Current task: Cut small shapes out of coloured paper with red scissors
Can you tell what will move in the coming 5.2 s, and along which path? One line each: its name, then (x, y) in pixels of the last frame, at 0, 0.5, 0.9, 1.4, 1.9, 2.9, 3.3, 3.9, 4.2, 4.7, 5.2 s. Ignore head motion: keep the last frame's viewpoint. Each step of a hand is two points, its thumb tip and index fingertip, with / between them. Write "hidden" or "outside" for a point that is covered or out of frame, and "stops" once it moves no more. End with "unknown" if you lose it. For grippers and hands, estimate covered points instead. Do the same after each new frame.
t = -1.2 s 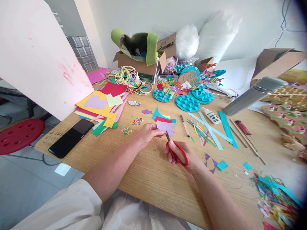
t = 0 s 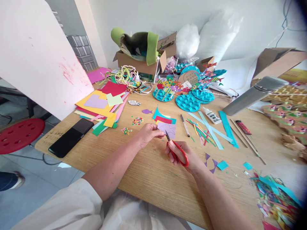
small purple paper with drawn outline: (167, 130) (167, 130) (167, 131) (167, 130) (167, 130) (165, 131) (163, 133) (163, 132) (163, 133) (165, 135) (165, 136)

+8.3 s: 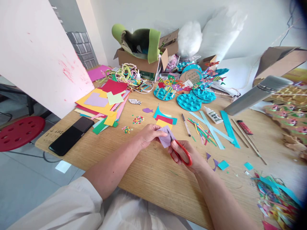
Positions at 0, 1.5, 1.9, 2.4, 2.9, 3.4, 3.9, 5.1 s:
small purple paper with drawn outline: (166, 136) (164, 135) (164, 136) (165, 136) (164, 135) (164, 136) (165, 134) (164, 130)

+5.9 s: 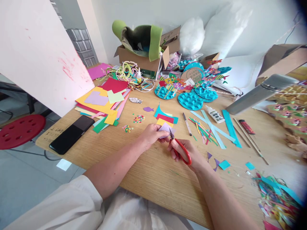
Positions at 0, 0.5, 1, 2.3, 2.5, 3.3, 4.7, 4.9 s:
small purple paper with drawn outline: (166, 129) (166, 129) (166, 129) (167, 130) (167, 130) (167, 132) (168, 135) (168, 136)

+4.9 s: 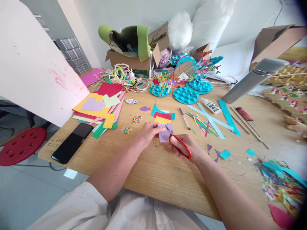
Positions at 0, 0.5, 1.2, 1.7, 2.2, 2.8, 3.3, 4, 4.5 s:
right hand: (167, 139)/(170, 149) (167, 139)/(169, 149) (166, 140)/(170, 149) (166, 141)/(171, 149) (167, 138)/(169, 149) (171, 136)/(173, 150) (172, 140)/(169, 149) (166, 143)/(174, 151) (165, 151)/(172, 151)

